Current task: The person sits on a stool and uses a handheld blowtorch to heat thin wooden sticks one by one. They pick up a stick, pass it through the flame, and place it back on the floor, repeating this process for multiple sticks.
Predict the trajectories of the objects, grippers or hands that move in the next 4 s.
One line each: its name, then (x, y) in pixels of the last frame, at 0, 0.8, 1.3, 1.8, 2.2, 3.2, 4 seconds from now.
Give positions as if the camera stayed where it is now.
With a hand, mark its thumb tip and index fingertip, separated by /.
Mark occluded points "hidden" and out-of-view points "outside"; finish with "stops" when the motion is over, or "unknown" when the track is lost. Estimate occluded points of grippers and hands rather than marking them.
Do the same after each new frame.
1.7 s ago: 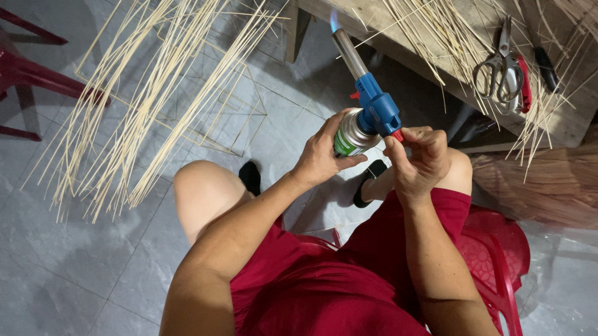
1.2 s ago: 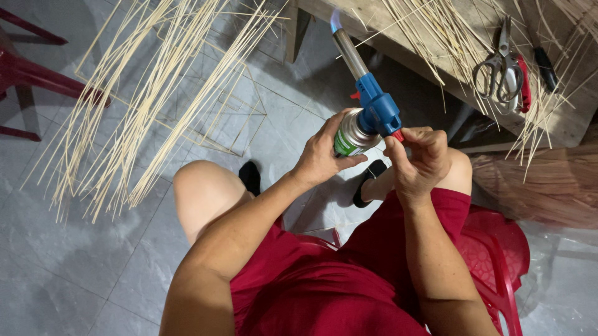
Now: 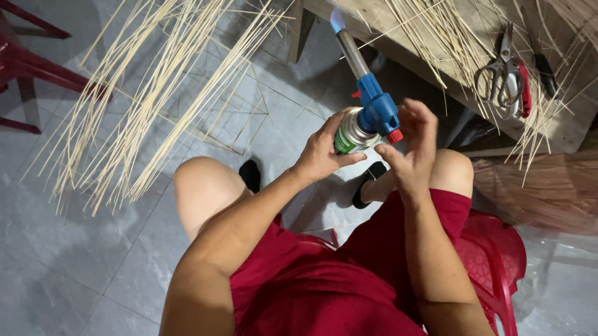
blue blowtorch with green gas canister: (371, 110) (380, 124) (373, 129) (364, 123) stops
left hand: (366, 158)/(353, 108) (368, 174)/(361, 116) (371, 167)/(361, 107) (368, 157)/(348, 93) stops
right hand: (376, 149)/(408, 108) (362, 146)/(368, 107) (354, 156)/(372, 110) (373, 151)/(388, 154) (373, 148)/(388, 156) stops

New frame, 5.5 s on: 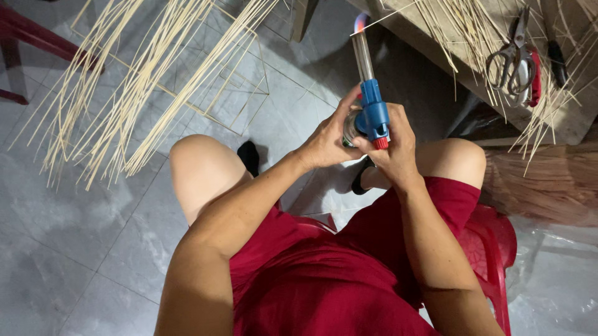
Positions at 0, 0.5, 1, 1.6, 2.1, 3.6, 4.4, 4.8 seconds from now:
blue blowtorch with green gas canister: (369, 114) (368, 112) (369, 112) (369, 112) (368, 108) (367, 122) (390, 140) (416, 121)
thin wooden stick: hidden hidden hidden hidden hidden hidden (310, 49) (310, 62)
left hand: (363, 152)/(358, 83) (369, 149)/(356, 81) (369, 152)/(358, 83) (368, 151)/(359, 82) (369, 147)/(355, 79) (234, 72)/(226, 68) (247, 117)/(241, 111) (248, 127)/(243, 119)
right hand: (351, 141)/(367, 108) (373, 141)/(389, 149) (375, 137)/(387, 149) (376, 136)/(388, 151) (366, 140)/(388, 141) (354, 130)/(361, 100) (379, 154)/(378, 124) (402, 130)/(407, 97)

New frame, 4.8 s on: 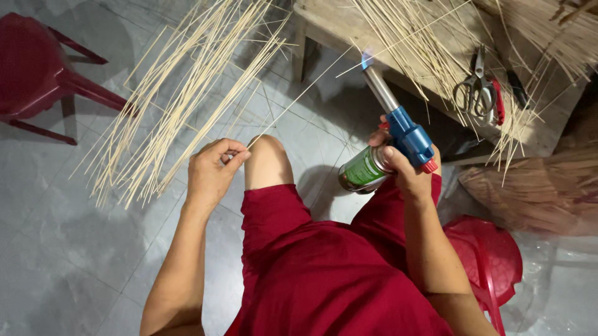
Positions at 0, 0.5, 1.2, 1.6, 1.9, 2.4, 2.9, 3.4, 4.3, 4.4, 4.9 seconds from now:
blue blowtorch with green gas canister: (396, 142) (375, 159) (403, 143) (373, 149) (380, 131) (379, 159) (405, 138) (391, 141) (368, 152) (362, 165) (383, 141)
thin wooden stick: (300, 96) (320, 86) (328, 92) (365, 96) (371, 108) (314, 89) (327, 90) (334, 84) (306, 82) (306, 82) (325, 80)
left hand: (247, 154)/(243, 148) (267, 143)/(262, 136) (281, 141)/(278, 136) (320, 143)/(319, 138) (321, 160)/(323, 154) (280, 141)/(280, 138) (280, 148)/(281, 144) (296, 136)/(296, 132) (286, 127)/(285, 123) (286, 125)/(287, 122) (289, 134)/(290, 130)
right hand: (384, 151)/(387, 122) (364, 170)/(361, 140) (393, 152)/(394, 122) (367, 161)/(365, 127) (373, 137)/(371, 107) (369, 170)/(365, 145) (392, 146)/(389, 119) (381, 152)/(380, 126) (358, 166)/(354, 138) (352, 177)/(346, 151) (372, 153)/(370, 126)

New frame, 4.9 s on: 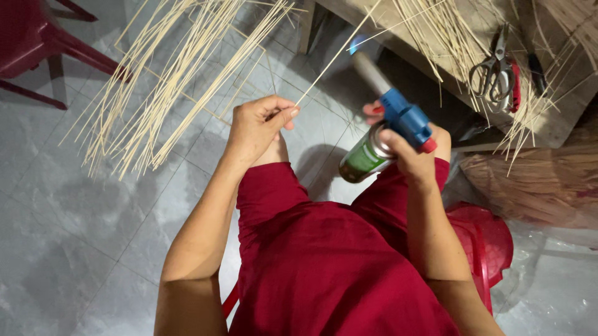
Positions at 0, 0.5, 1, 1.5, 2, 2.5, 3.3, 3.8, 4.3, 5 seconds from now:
blue blowtorch with green gas canister: (394, 123) (405, 134) (431, 160) (421, 149) (392, 146) (391, 145) (390, 146) (391, 143) (376, 144) (432, 107)
thin wooden stick: (338, 52) (363, 47) (432, 11) (411, 21) stops
thin wooden stick: hidden hidden hidden hidden hidden hidden hidden hidden (302, 58) (327, 76)
left hand: (294, 112)/(295, 108) (306, 105)/(306, 102) (380, 36)/(378, 35) (339, 74)/(339, 61) (218, 99)/(211, 95) (225, 91)/(216, 82) (224, 79)/(217, 78) (225, 77)/(219, 79) (252, 118)/(250, 114) (260, 135)/(257, 131)
right hand: (382, 135)/(380, 106) (397, 138)/(397, 113) (427, 159)/(434, 138) (414, 155)/(426, 135) (385, 151)/(387, 126) (382, 150)/(383, 125) (381, 149)/(381, 127) (380, 147)/(379, 123) (365, 154)/(363, 132) (423, 108)/(428, 82)

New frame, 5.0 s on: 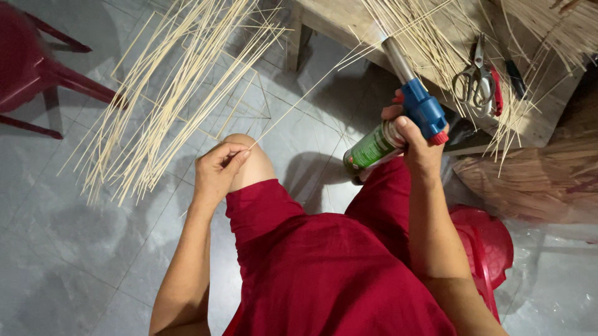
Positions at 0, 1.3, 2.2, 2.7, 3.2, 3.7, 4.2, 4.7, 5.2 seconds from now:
blue blowtorch with green gas canister: (409, 118) (427, 106) (363, 153) (390, 133) (350, 132) (359, 139) (373, 134) (366, 142) (352, 138)
thin wooden stick: (308, 92) (310, 93) (311, 85) (317, 81) (358, 94) (306, 86) (305, 85) (315, 86) (348, 98)
left hand: (247, 153)/(244, 149) (248, 152)/(248, 148) (264, 136)/(262, 132) (269, 135)/(269, 132) (314, 143)/(317, 137) (270, 139)/(270, 138) (267, 138)/(268, 138) (276, 138)/(277, 135) (303, 145)/(307, 141)
right hand: (400, 120)/(404, 94) (421, 106)/(424, 81) (353, 165)/(348, 142) (379, 139)/(378, 114) (341, 143)/(336, 116) (352, 152)/(346, 124) (365, 142)/(361, 116) (359, 153)/(355, 128) (345, 150)/(339, 123)

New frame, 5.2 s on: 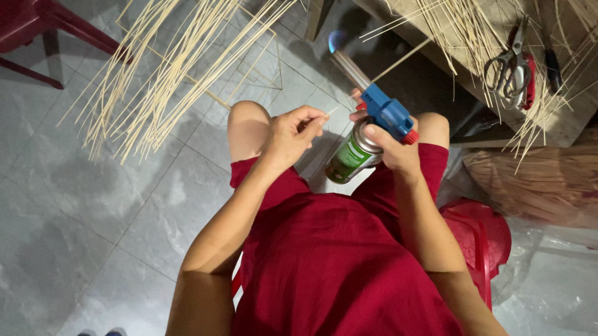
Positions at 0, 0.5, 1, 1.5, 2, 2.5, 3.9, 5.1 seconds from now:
blue blowtorch with green gas canister: (378, 118) (397, 103) (372, 143) (384, 128) (411, 120) (438, 142) (387, 138) (381, 131)
thin wooden stick: (383, 73) (369, 82) (349, 45) (348, 46) (361, 53) (427, 15) (414, 14) (414, 14)
left hand: (323, 120)/(326, 117) (300, 127)/(304, 126) (296, 101)/(298, 98) (292, 105)/(295, 103) (302, 105)/(305, 102) (370, 46)/(368, 50) (220, 75)/(210, 67) (220, 79)/(223, 74)
right hand: (369, 130)/(366, 100) (389, 109)/(388, 76) (361, 154)/(355, 131) (374, 140)/(369, 114) (402, 126)/(402, 100) (431, 145)/(434, 124) (377, 141)/(378, 118) (370, 136)/(371, 114)

